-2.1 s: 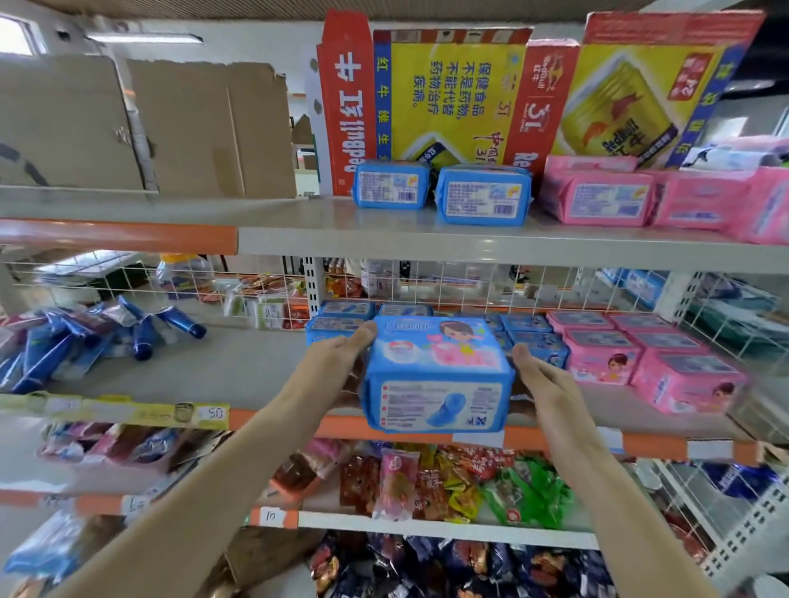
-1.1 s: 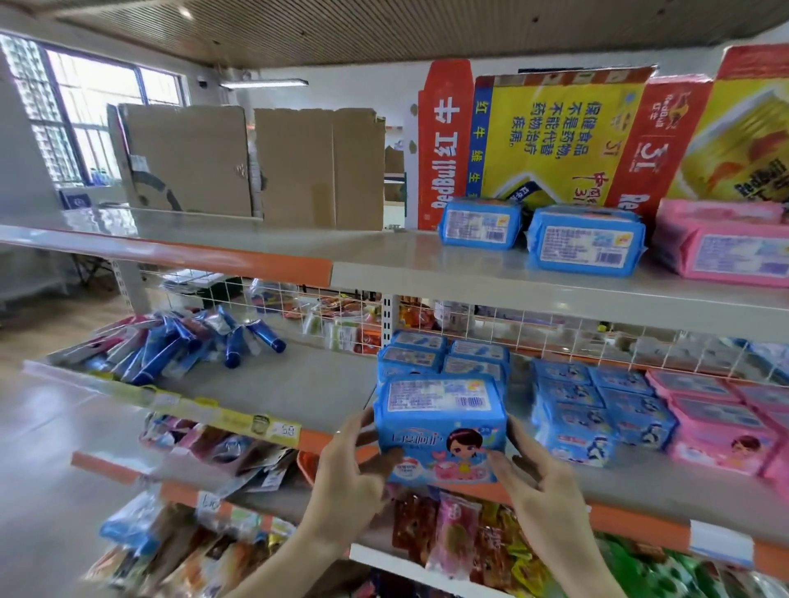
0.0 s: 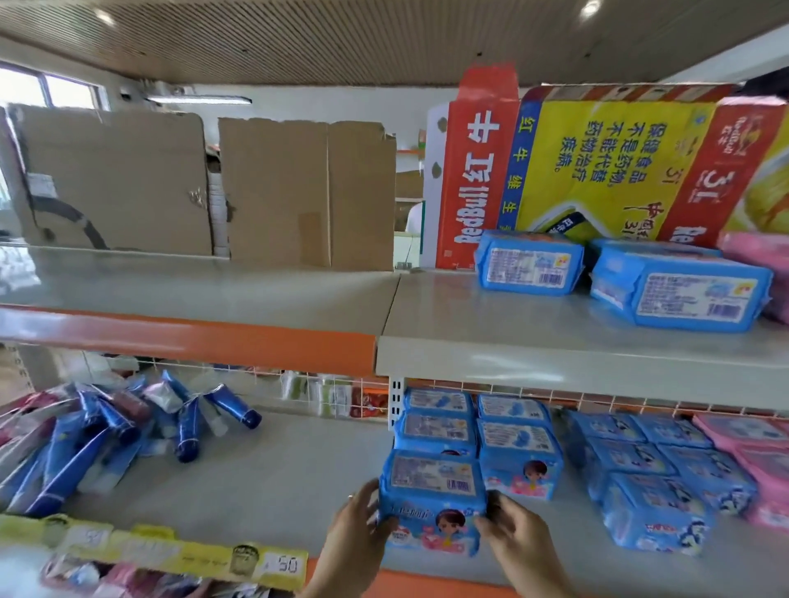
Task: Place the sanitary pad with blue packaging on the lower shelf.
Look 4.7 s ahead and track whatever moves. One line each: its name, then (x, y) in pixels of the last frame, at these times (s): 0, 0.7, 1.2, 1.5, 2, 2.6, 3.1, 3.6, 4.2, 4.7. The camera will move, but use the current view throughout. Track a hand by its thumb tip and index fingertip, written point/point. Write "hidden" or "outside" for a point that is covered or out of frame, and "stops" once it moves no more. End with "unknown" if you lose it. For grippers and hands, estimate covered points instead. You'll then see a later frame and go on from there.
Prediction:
blue sanitary pad pack: (432, 502) (434, 491) (437, 483) (437, 484) (437, 482) (435, 480) (437, 481) (436, 481) (436, 479) (442, 488)
left hand: (389, 518)/(386, 478) (396, 509)/(392, 478) (412, 515)/(401, 480) (417, 509)/(400, 473) (428, 511)/(407, 470) (436, 514)/(400, 461) (435, 510)/(405, 472) (433, 510)/(407, 472) (435, 507)/(402, 480) (435, 531)/(401, 476)
right hand: (474, 526)/(471, 506) (465, 512)/(474, 486) (472, 510)/(477, 486) (472, 515)/(477, 489) (455, 514)/(464, 479) (541, 468)/(572, 445) (530, 441)/(527, 427) (534, 432)/(551, 427) (537, 491)/(537, 440) (524, 527)/(527, 470)

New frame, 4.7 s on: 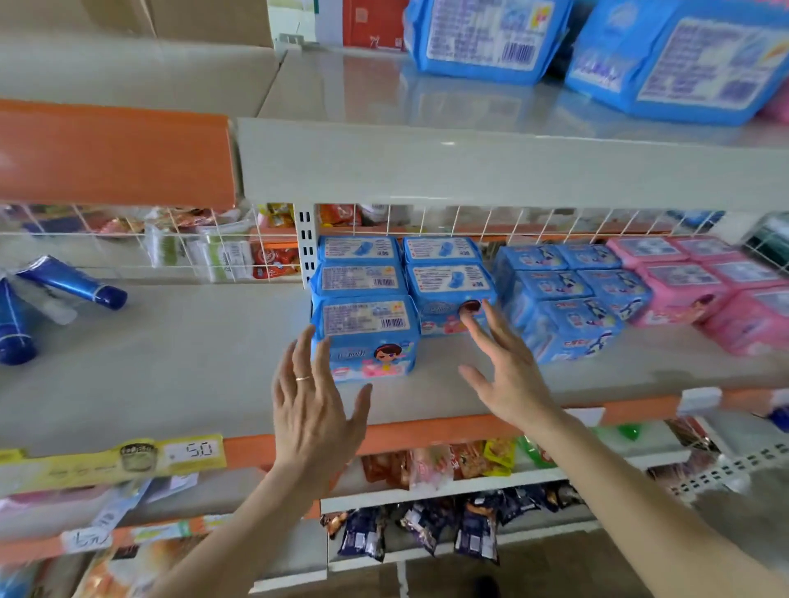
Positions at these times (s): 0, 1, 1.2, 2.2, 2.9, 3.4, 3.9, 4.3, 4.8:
blue sanitary pad pack: (684, 59) (684, 59) (684, 59) (652, 72) outside (747, 376) (688, 385) (693, 384) (664, 366)
left hand: (368, 386)/(323, 338) (701, 356)/(647, 301) (752, 362)/(695, 291) (688, 11)/(602, 16) outside outside/(773, 374) (714, 484)/(648, 386) (732, 359)/(616, 373) (703, 377)/(626, 369)
right hand: (459, 364)/(464, 311) (766, 353)/(749, 257) outside outside/(765, 5) outside outside outside outside outside

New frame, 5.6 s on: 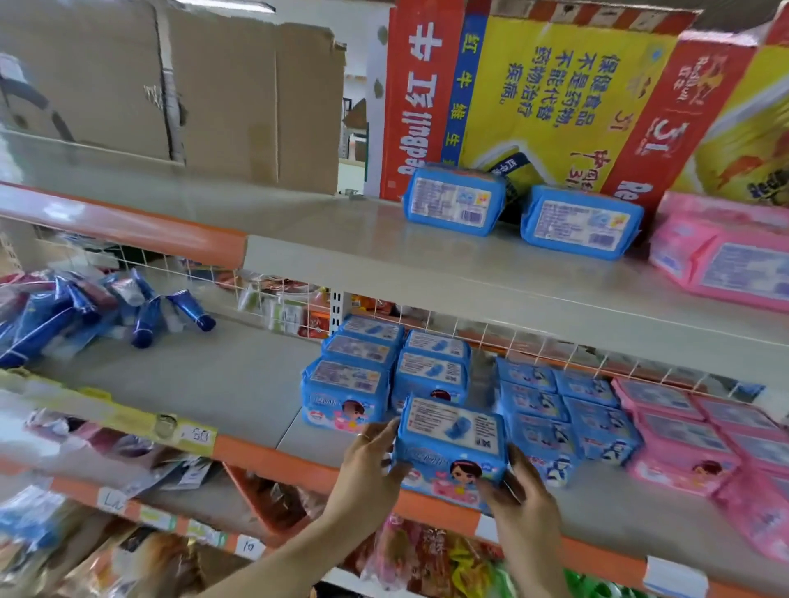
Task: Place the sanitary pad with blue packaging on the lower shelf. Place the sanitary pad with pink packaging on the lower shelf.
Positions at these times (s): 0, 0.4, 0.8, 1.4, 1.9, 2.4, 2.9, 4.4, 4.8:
blue sanitary pad pack: (450, 449) (428, 436) (430, 424) (425, 413) (422, 412) (422, 410) (422, 408) (424, 416) (424, 416)
left hand: (407, 461)/(408, 413) (386, 442)/(392, 411) (384, 437)/(380, 429) (326, 416)/(316, 379) (337, 419)/(328, 374) (342, 418)/(332, 382) (345, 415)/(332, 379) (448, 484)/(437, 426) (637, 504)/(594, 423)
right hand: (474, 489)/(494, 448) (448, 469)/(471, 442) (420, 449)/(468, 424) (418, 435)/(447, 427) (411, 430)/(473, 382) (414, 429)/(436, 395) (413, 427)/(434, 393) (468, 462)/(495, 422) (655, 488)/(671, 430)

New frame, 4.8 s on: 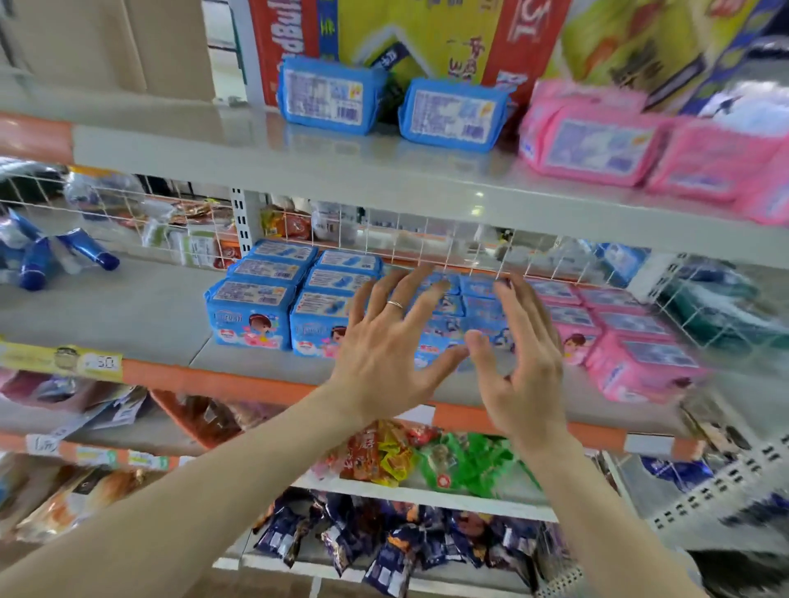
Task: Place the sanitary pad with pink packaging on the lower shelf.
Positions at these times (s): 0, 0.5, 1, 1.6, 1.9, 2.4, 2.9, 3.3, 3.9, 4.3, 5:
pink sanitary pad pack: (769, 185) (769, 185) (769, 185) outside outside outside (681, 253) (561, 325) (542, 393) (536, 368) (532, 383)
left hand: (462, 342)/(439, 286) (575, 296)/(536, 229) (685, 237)/(651, 167) outside/(780, 90) (762, 167)/(742, 107) outside outside/(741, 171) (705, 350)/(665, 331) (590, 354)/(550, 369) (560, 338)/(534, 329) (541, 381)/(535, 346)
right hand: (474, 326)/(499, 283) (628, 281)/(656, 219) (774, 204)/outside outside outside outside outside (774, 372)/outside (677, 376)/(652, 371) (622, 388)/(623, 350) (598, 388)/(610, 357)

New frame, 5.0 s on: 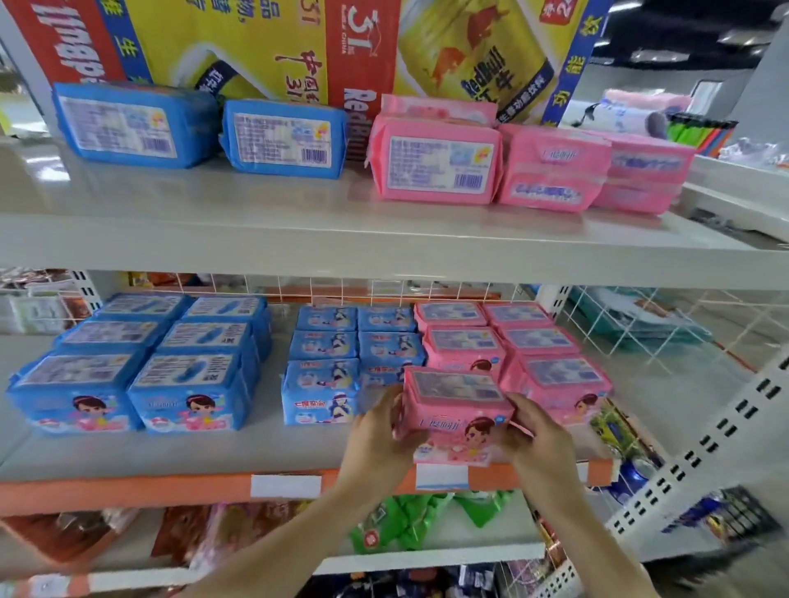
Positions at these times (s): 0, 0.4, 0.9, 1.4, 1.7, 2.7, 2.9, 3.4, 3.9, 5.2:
pink sanitary pad pack: (454, 414) (477, 407) (485, 396) (483, 391) (484, 388) (484, 387) (485, 388) (485, 384) (485, 382) (474, 387)
left hand: (428, 435)/(419, 392) (444, 431)/(434, 385) (463, 427)/(440, 376) (472, 417)/(439, 402) (475, 413)/(440, 410) (475, 411)/(439, 406) (478, 416)/(438, 412) (490, 408)/(440, 391) (493, 408)/(437, 386) (445, 437)/(414, 391)
right hand: (491, 432)/(502, 393) (511, 424)/(514, 395) (518, 414)/(522, 395) (544, 413)/(558, 368) (539, 408)/(553, 369) (548, 396)/(552, 371) (544, 403)/(553, 373) (541, 396)/(550, 371) (514, 406)/(542, 370) (489, 420)/(511, 372)

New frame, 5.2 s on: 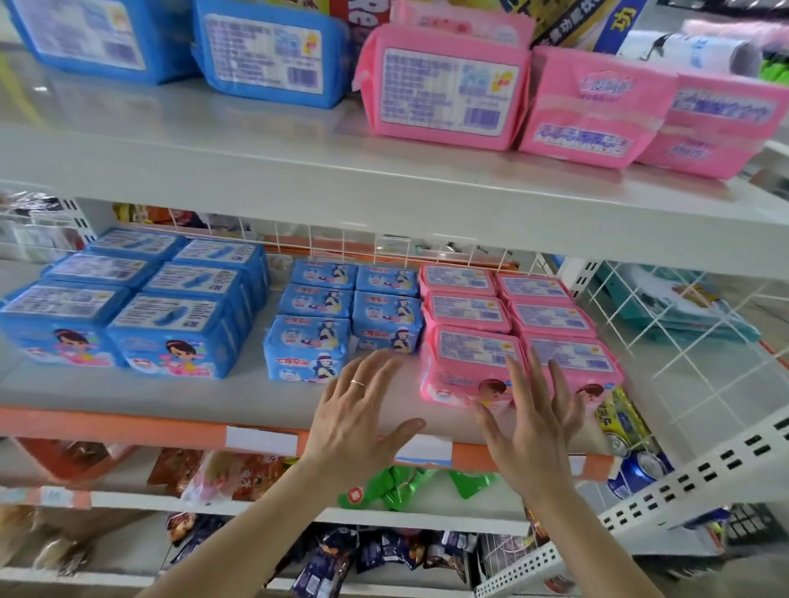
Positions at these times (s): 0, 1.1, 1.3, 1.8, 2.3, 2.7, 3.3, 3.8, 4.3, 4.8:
pink sanitary pad pack: (462, 20) (462, 20) (462, 20) (462, 20) (462, 20) (462, 20) (469, 6) outside (638, 86) (523, 311)
left hand: (423, 414)/(399, 360) (276, 422)/(262, 345) (290, 405)/(261, 312) (373, 462)/(302, 282) (498, 229)/(426, 63) outside outside/(403, 22) outside (544, 342)/outside (415, 390)/(421, 341)
right hand: (475, 402)/(509, 352) (324, 414)/(368, 345) (343, 393)/(392, 308) (456, 390)/(510, 236) (620, 166)/(665, 12) outside outside outside outside (669, 416)/(642, 310)

